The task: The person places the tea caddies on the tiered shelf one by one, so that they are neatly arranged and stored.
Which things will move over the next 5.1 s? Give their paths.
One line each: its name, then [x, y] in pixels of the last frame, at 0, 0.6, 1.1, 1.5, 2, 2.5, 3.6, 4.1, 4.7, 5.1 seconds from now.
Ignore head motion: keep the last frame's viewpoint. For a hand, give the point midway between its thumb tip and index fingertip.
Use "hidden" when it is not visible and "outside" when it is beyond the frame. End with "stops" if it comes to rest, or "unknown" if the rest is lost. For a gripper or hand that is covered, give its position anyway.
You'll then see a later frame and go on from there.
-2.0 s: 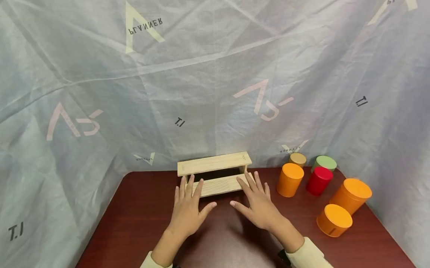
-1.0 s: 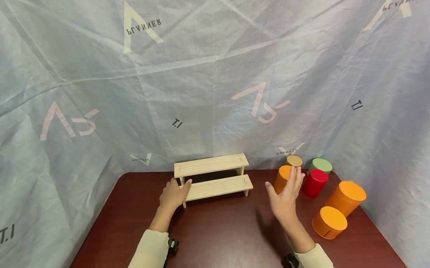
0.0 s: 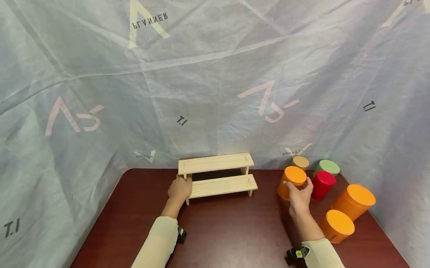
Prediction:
slim orange tea caddy: [292, 182] [289, 181] [281, 177] [276, 175] [265, 175] [256, 173] [231, 167] [224, 166] [213, 165] [206, 165]
right hand: [299, 179] [294, 176] [286, 172] [283, 169] [272, 168] [263, 166] [237, 163] [229, 163] [216, 162] [208, 161]

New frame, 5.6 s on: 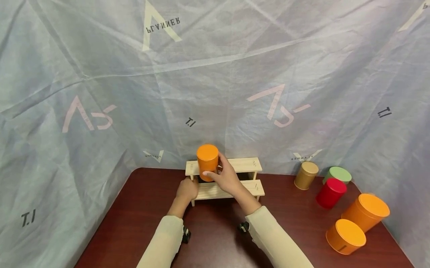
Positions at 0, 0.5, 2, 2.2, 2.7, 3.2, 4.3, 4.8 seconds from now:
slim orange tea caddy: [208, 162] [204, 159] [201, 154] stops
right hand: [210, 160] [206, 160] [204, 159] [207, 159] [210, 159] [208, 160] [220, 172] [226, 179]

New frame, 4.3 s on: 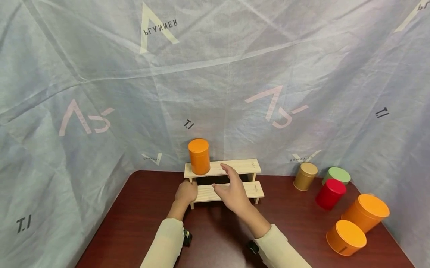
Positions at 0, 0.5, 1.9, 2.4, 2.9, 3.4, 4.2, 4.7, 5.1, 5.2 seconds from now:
right hand: [219, 174] [225, 181] [261, 184] [273, 185] [284, 184] [299, 188] [327, 187] [339, 188] [355, 189] [361, 190]

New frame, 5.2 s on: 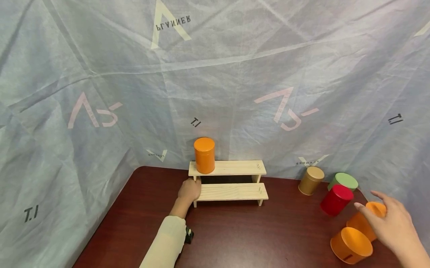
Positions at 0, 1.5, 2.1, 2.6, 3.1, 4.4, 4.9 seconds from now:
large tall orange tea caddy: [368, 220] [369, 220] [366, 217] [363, 211] [360, 208] [343, 197] [338, 196]
right hand: [369, 197] [376, 208] [374, 206] [370, 199] [365, 195] [356, 187] [354, 187]

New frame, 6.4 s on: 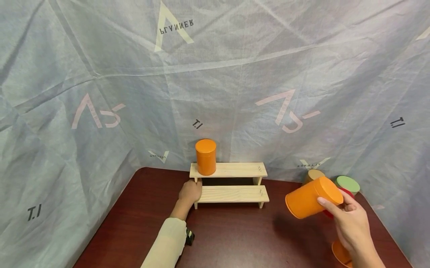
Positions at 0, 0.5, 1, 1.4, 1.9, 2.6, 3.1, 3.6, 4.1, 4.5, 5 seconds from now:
large tall orange tea caddy: [314, 197] [312, 197] [302, 195] [295, 192] [285, 190] [279, 188] [278, 188] [275, 187] [273, 186] [270, 186] [266, 186]
right hand: [325, 191] [322, 187] [315, 184] [305, 185] [290, 185] [283, 186] [282, 186] [280, 185] [277, 184] [273, 184] [270, 184]

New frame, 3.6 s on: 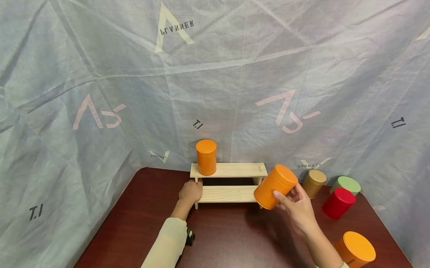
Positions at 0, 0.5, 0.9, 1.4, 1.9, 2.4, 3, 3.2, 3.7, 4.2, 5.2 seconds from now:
large tall orange tea caddy: [275, 187] [274, 187] [270, 186] [266, 186] [262, 185] [259, 184] [259, 183] [259, 183] [257, 183] [252, 179] [246, 175]
right hand: [280, 185] [277, 185] [274, 184] [270, 184] [267, 184] [263, 183] [263, 182] [264, 182] [262, 181] [256, 179] [250, 175]

